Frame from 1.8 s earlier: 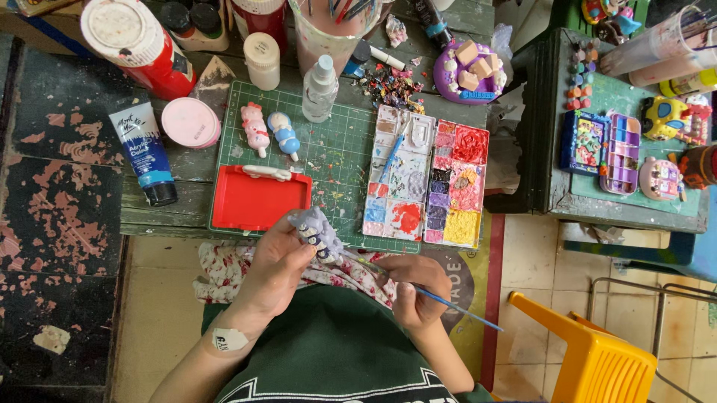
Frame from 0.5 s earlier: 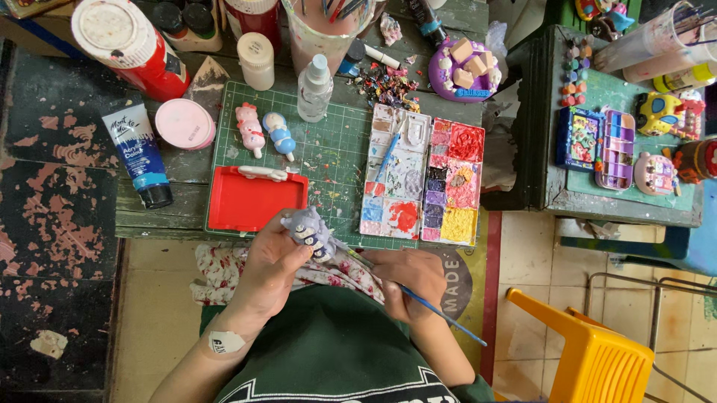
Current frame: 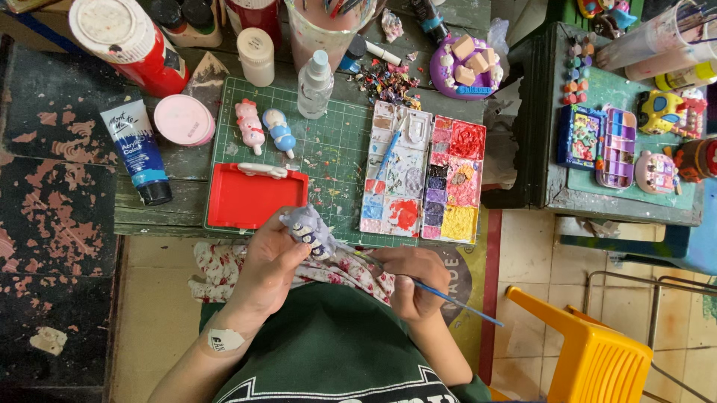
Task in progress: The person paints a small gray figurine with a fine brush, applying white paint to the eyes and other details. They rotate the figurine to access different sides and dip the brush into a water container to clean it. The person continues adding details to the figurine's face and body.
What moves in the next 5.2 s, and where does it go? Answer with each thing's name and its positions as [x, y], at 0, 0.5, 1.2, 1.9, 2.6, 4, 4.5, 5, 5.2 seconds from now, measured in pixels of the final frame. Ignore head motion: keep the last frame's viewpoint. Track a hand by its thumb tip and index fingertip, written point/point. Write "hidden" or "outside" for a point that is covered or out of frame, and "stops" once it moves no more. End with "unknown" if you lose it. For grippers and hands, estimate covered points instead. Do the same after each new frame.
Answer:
small lavender-gray figurine: [307, 231] [306, 230] [304, 232] [304, 226] [302, 228] [293, 208] [253, 178] [244, 164] [241, 165]
blue paintbrush with green band: [423, 287] [419, 287] [416, 287] [422, 290] [412, 299] [466, 224] outside outside outside
left hand: [306, 249]/[308, 216] [304, 246]/[305, 220] [292, 244]/[306, 221] [293, 236]/[302, 215] [299, 240]/[299, 220] [292, 220]/[289, 196] [253, 184]/[251, 158] [246, 170]/[242, 143] [243, 170]/[240, 144]
right hand: [400, 270]/[392, 266] [398, 271]/[389, 269] [391, 269]/[381, 267] [406, 274]/[396, 270] [387, 276]/[379, 274] [460, 214]/[452, 207] outside outside outside

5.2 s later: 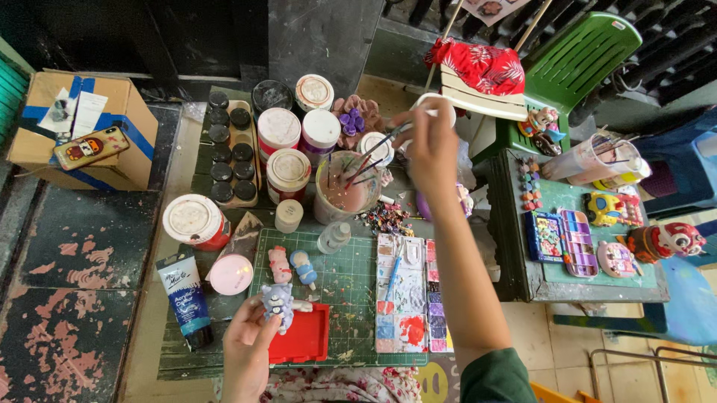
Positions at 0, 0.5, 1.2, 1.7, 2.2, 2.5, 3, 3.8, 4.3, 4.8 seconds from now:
small lavender-gray figurine: [277, 306] [279, 304] [284, 337] [314, 356] [334, 368] [335, 370] [347, 377] [356, 389] [359, 388] [360, 384]
paint-stained fine blue paintbrush: [392, 135] [411, 134] [498, 266] [473, 351] [468, 335] [474, 335] [441, 370] [438, 375] [440, 377] [446, 397]
left hand: [280, 311]/[275, 286] [281, 310]/[277, 285] [287, 348]/[277, 317] [316, 370]/[311, 338] [337, 386]/[327, 355] [339, 390]/[328, 358] [354, 397]/[342, 362] outside/[352, 372] stops
right hand: [415, 111]/[413, 112] [432, 122]/[440, 114] [513, 274]/[504, 268] [449, 331]/[451, 323] [442, 318]/[446, 316] [452, 318]/[459, 317] [414, 361]/[418, 356] [408, 371]/[409, 371] [401, 384]/[410, 377] [399, 397]/[415, 391]

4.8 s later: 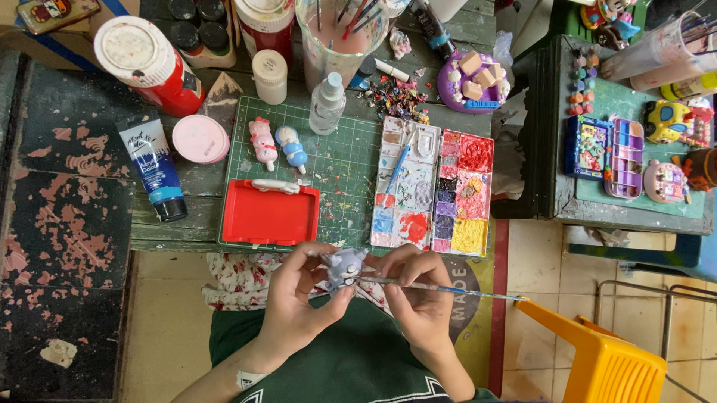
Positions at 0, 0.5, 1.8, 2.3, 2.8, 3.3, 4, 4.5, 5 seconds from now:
small lavender-gray figurine: [344, 269] [344, 272] [346, 275] [337, 278] [329, 267] [328, 267] stops
paint-stained fine blue paintbrush: [439, 288] [438, 290] [450, 270] [487, 289] [468, 277] [455, 284] [452, 272] [461, 270] [460, 279]
left hand: [349, 293]/[337, 255] [350, 295]/[338, 257] [348, 295]/[341, 262] [341, 295]/[340, 263] [325, 279]/[328, 251] [324, 278]/[324, 251] [327, 282]/[326, 258] [326, 282]/[328, 258] [334, 288]/[331, 265]
right hand: [385, 284]/[404, 279] [385, 286]/[404, 281] [415, 261]/[428, 259] [420, 278]/[439, 275] [428, 277]/[426, 275] [404, 287]/[408, 282] [404, 273]/[403, 271] [418, 263]/[418, 263] [402, 287]/[407, 283]

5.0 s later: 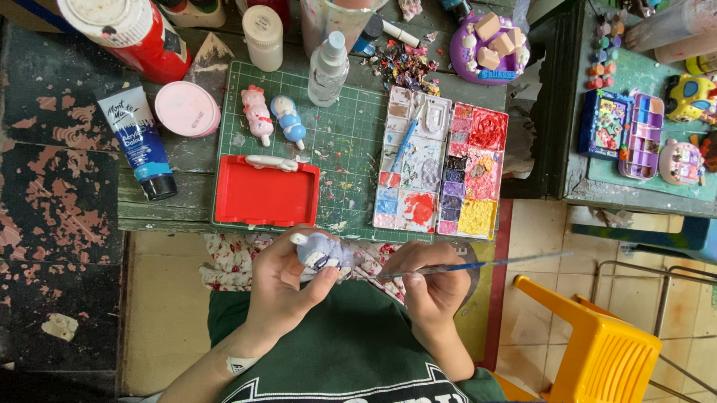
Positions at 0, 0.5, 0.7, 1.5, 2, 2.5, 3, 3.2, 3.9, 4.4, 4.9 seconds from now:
paint-stained fine blue paintbrush: [468, 265] [443, 233] [443, 235] [441, 268] [438, 261] [440, 261] [441, 261] [442, 260] [442, 258] [523, 238] [483, 208]
left hand: [335, 272]/[331, 248] [338, 275]/[334, 245] [338, 276]/[336, 253] [333, 270]/[329, 252] [333, 270]/[329, 247] [332, 272]/[329, 246] [332, 273]/[328, 248] [332, 274]/[328, 249] [332, 272]/[327, 251] [322, 270]/[318, 245] [318, 269]/[317, 252]
right hand: [407, 272]/[412, 268] [400, 249]/[399, 254] [398, 250]/[398, 253] [400, 274]/[413, 263] [395, 269]/[408, 261] [393, 268]/[407, 261] [394, 268]/[406, 259] [394, 266]/[408, 259] [399, 264]/[411, 258] [476, 210]/[479, 213] [449, 190]/[457, 191]

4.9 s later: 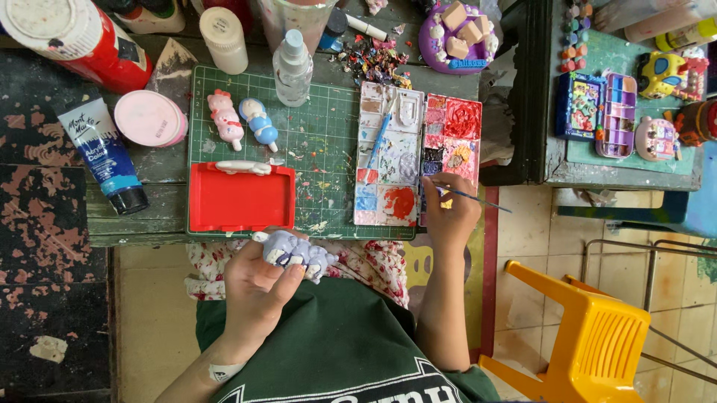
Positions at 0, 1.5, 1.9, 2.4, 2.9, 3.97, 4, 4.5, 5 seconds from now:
small lavender-gray figurine: [296, 253] [308, 252] [307, 252] [308, 252] [309, 253] [309, 255] [309, 255] [310, 256] [314, 248]
paint-stained fine blue paintbrush: [462, 194] [425, 264] [424, 264] [427, 261] [427, 262] [428, 258] [428, 258] [427, 257] [464, 226]
left hand: [299, 267]/[297, 250] [314, 269]/[309, 247] [315, 270]/[310, 247] [315, 271]/[310, 249] [313, 270]/[310, 248] [316, 273]/[313, 253] [316, 273]/[313, 253] [315, 272]/[311, 251] [312, 263]/[303, 229]
right hand: [428, 178]/[436, 179] [373, 269]/[381, 262] [373, 269]/[382, 263] [377, 266]/[385, 261] [378, 267]/[386, 261] [381, 261]/[389, 256] [381, 261]/[389, 256] [384, 261]/[389, 259] [451, 219]/[446, 217]

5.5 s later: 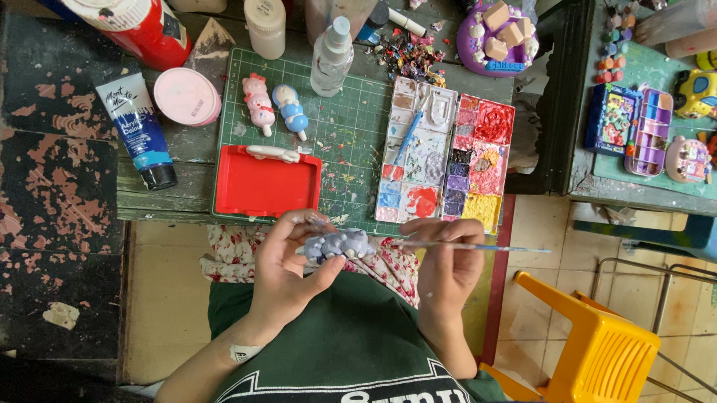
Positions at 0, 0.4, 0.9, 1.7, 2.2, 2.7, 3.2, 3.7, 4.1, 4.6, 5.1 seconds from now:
paint-stained fine blue paintbrush: [468, 246] [451, 256] [457, 251] [450, 264] [464, 243] [500, 235] [460, 281] [450, 290] [464, 286] [466, 274] [469, 276]
right hand: [440, 239]/[444, 235] [409, 252]/[421, 247] [414, 245]/[426, 243] [408, 247]/[420, 242] [411, 230]/[418, 227] [462, 215]/[468, 215] [404, 250]/[415, 249] [391, 252]/[401, 253] [409, 242]/[411, 248] [401, 240]/[413, 239] [410, 242]/[427, 240]

